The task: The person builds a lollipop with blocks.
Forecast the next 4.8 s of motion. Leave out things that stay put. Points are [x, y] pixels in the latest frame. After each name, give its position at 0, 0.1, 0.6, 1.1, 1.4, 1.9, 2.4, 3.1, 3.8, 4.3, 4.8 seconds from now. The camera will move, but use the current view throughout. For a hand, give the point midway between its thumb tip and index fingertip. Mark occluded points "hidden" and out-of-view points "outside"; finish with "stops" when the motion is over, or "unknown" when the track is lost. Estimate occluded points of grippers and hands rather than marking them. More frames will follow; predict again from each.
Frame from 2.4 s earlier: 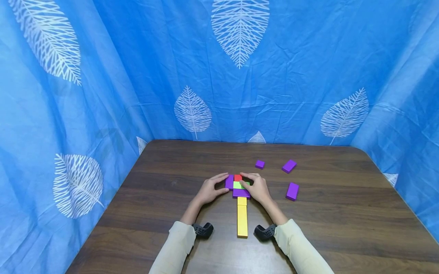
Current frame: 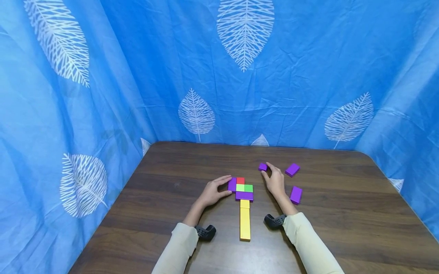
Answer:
small purple square block: [263, 167] [262, 167] [258, 170] [250, 179] stops
right hand: [267, 167] [267, 167] [262, 171] [254, 178] [253, 179] [252, 181] [252, 181] [256, 181] [290, 189] [299, 194] [297, 198]

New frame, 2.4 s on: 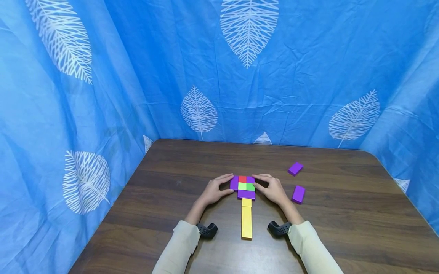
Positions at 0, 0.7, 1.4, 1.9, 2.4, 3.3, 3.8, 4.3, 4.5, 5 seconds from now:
purple rectangular block: [298, 194] [298, 194] [298, 194] [299, 193] [297, 196] [276, 186] [263, 183] stops
right hand: [255, 180] [259, 180] [293, 188] [303, 193] [300, 197] [277, 187] [264, 184] unknown

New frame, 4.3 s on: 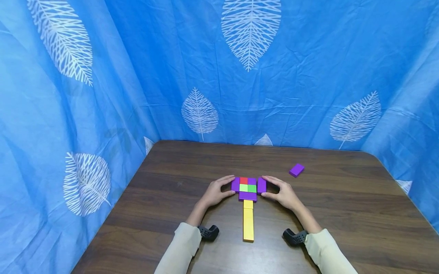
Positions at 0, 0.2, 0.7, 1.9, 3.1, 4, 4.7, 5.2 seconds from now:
purple rectangular block: [297, 170] [297, 170] [297, 170] [297, 170] [296, 170] [289, 174] [267, 170] [251, 171]

